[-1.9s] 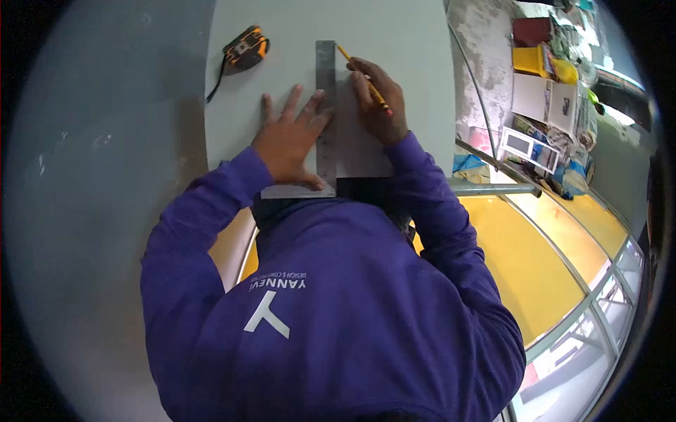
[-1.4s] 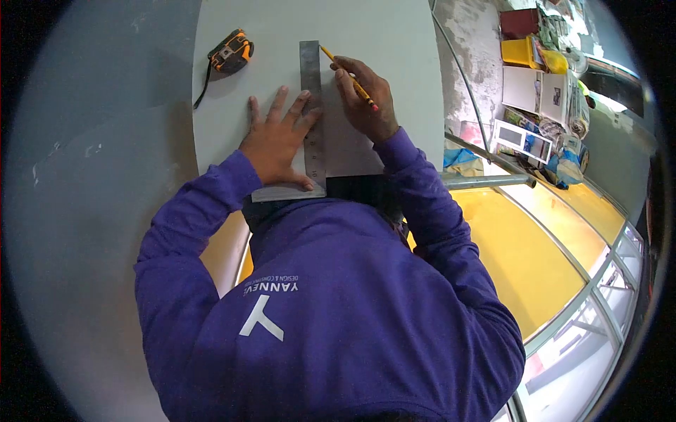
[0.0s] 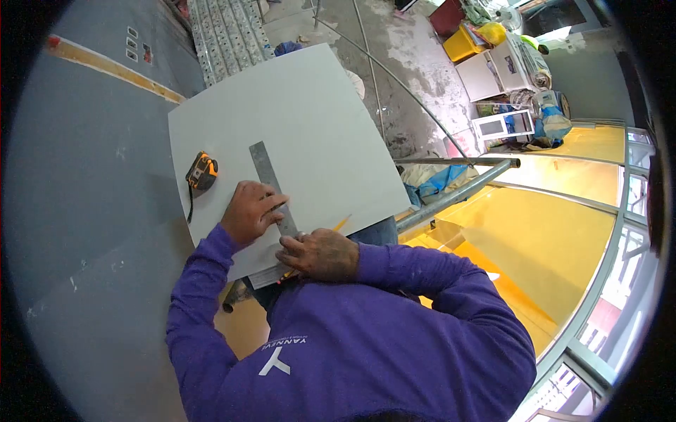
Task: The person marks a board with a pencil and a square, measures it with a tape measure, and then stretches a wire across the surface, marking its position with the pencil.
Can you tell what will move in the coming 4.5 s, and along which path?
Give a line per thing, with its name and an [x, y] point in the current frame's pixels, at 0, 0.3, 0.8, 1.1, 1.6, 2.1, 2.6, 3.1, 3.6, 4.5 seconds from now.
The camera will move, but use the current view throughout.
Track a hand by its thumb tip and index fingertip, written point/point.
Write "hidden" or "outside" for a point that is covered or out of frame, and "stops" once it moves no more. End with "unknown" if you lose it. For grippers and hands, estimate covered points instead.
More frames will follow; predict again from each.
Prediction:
yellow pencil: [336, 229] [326, 231] [373, 168] [392, 153] [395, 114] [405, 119] [404, 122] [406, 124] [405, 123] [428, 120]
metal try square: [281, 211] [281, 215] [331, 164] [336, 158] [333, 121] [340, 122] [339, 123] [339, 125] [341, 123] [345, 120]
left hand: [280, 220]/[285, 201] [281, 207]/[280, 179] [276, 189]/[275, 168] [279, 183]/[277, 166] [300, 160]/[297, 138] [314, 163]/[309, 136] [316, 164]/[310, 135] [327, 172]/[312, 136] [337, 174]/[312, 134] [340, 176]/[314, 134]
right hand: [299, 271]/[286, 255] [293, 272]/[290, 261] [390, 178]/[380, 164] [385, 170]/[395, 146] [384, 126]/[393, 108] [389, 128]/[399, 108] [386, 126]/[398, 106] [387, 127]/[399, 109] [387, 126]/[399, 109] [415, 124]/[414, 127]

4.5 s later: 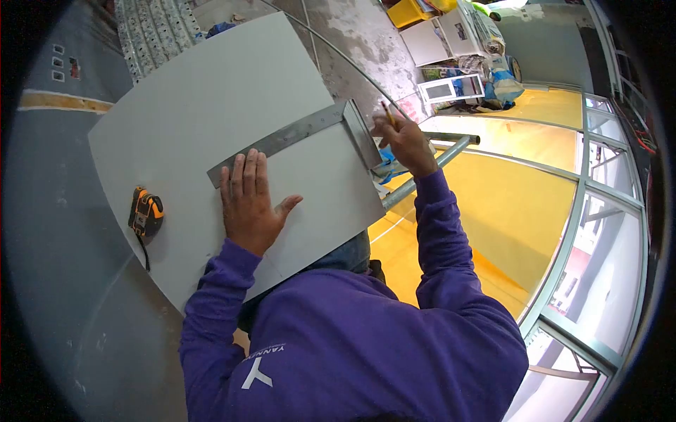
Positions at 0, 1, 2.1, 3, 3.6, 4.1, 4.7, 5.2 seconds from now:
yellow pencil: [391, 116] [244, 137] hidden [460, 116] [519, 188] [528, 168] [509, 153] [345, 134]
metal try square: [298, 131] [341, 113] [298, 129] [389, 62] [504, 157] [502, 145] [461, 138] [452, 137]
large white board: [238, 142] [238, 142] [238, 142] [238, 142] [238, 142] [238, 142] [238, 142] [227, 156]
left hand: [299, 198]/[262, 154] [295, 197]/[256, 156] [299, 200]/[260, 156] [165, 207]/[140, 198] [166, 204]/[143, 195] [170, 202]/[148, 189] [165, 210]/[140, 198] [165, 220]/[144, 202]
right hand: [377, 122]/[375, 124] [229, 145]/[234, 138] [386, 79]/[392, 78] [446, 103]/[444, 101] [512, 178]/[517, 181] [518, 165]/[526, 164] [498, 152]/[505, 148] [339, 133]/[342, 127]

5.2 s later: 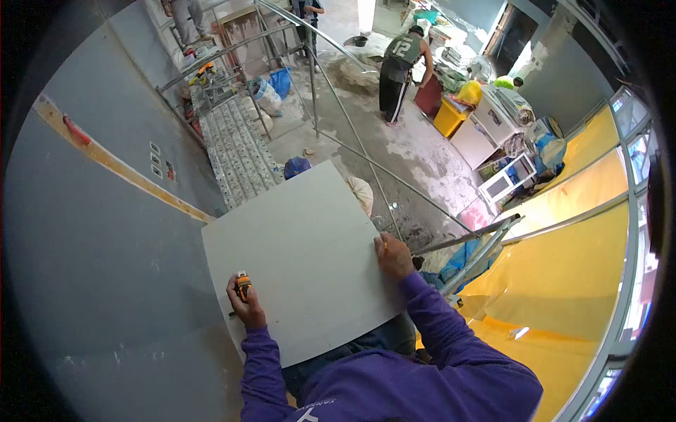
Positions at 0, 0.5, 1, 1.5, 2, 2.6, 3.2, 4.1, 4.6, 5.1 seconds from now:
yellow pencil: [382, 241] [397, 264] [346, 275] [408, 234] [404, 240] [395, 245] [376, 274] [335, 327] [357, 295] [351, 289]
orange and black tape measure: [243, 285] [269, 309] [326, 279] [288, 267] [242, 293] [240, 291] [276, 334] [312, 314] [347, 303] [343, 301]
left hand: [249, 289]/[235, 276] [273, 313]/[262, 295] [339, 287]/[327, 256] [291, 272]/[289, 251] [255, 291]/[245, 295] [252, 289]/[240, 295] [295, 347]/[282, 319] [314, 301]/[291, 277] [296, 284]/[294, 269] [294, 280]/[293, 272]
right hand: [376, 240]/[381, 236] [386, 270]/[393, 261] [343, 279]/[341, 261] [387, 239]/[393, 248] [388, 243]/[398, 250] [382, 240]/[388, 247] [426, 218]/[422, 222] [321, 343]/[319, 308] [350, 310]/[356, 288] [339, 303]/[346, 282]

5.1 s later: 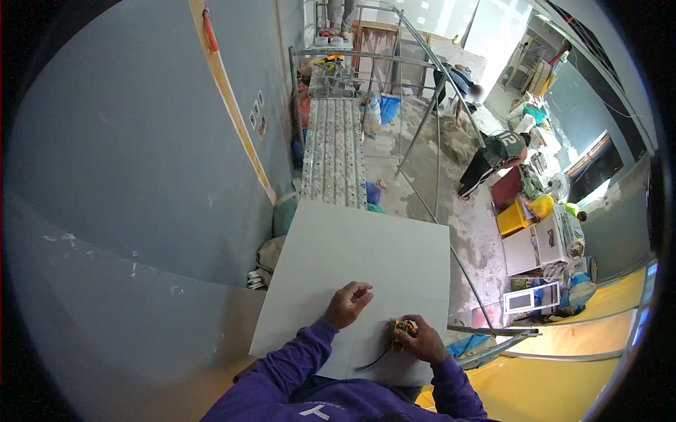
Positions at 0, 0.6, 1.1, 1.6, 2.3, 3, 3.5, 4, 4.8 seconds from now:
left hand: [371, 295]/[370, 287] [370, 295]/[369, 288] [310, 159]/[300, 145] [344, 242]/[349, 237] [335, 249]/[339, 247] [344, 251]/[345, 248] stops

